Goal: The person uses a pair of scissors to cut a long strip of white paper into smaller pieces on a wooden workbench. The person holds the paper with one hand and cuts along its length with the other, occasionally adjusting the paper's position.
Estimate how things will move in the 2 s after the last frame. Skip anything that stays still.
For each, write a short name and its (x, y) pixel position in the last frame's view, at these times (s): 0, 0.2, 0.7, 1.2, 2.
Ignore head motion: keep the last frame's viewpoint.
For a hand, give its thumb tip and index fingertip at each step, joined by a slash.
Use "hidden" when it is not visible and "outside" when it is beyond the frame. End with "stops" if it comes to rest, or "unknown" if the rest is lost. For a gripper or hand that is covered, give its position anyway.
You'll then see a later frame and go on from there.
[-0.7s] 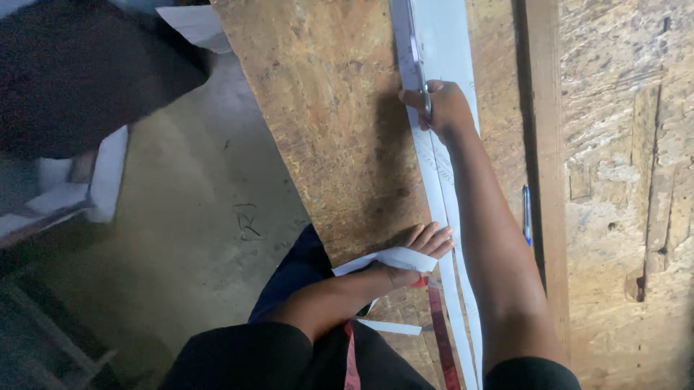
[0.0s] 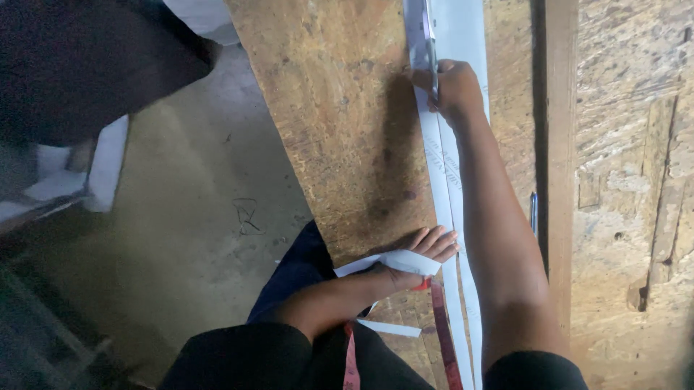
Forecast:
metal scissors: (432, 54) (432, 53) (429, 38) (476, 197) outside
curled white paper strip: (397, 259) (397, 260) (397, 261) (398, 259) (402, 225)
long narrow white paper strip: (439, 186) (439, 187) (438, 189) (442, 193) (448, 289)
left hand: (441, 262)/(459, 247) (438, 269)/(458, 248) (441, 261)/(458, 247) (448, 271)/(458, 249) (454, 237)/(430, 230)
right hand: (417, 81)/(428, 94) (413, 78)/(427, 90) (409, 59)/(425, 71) (457, 225)/(468, 240) outside

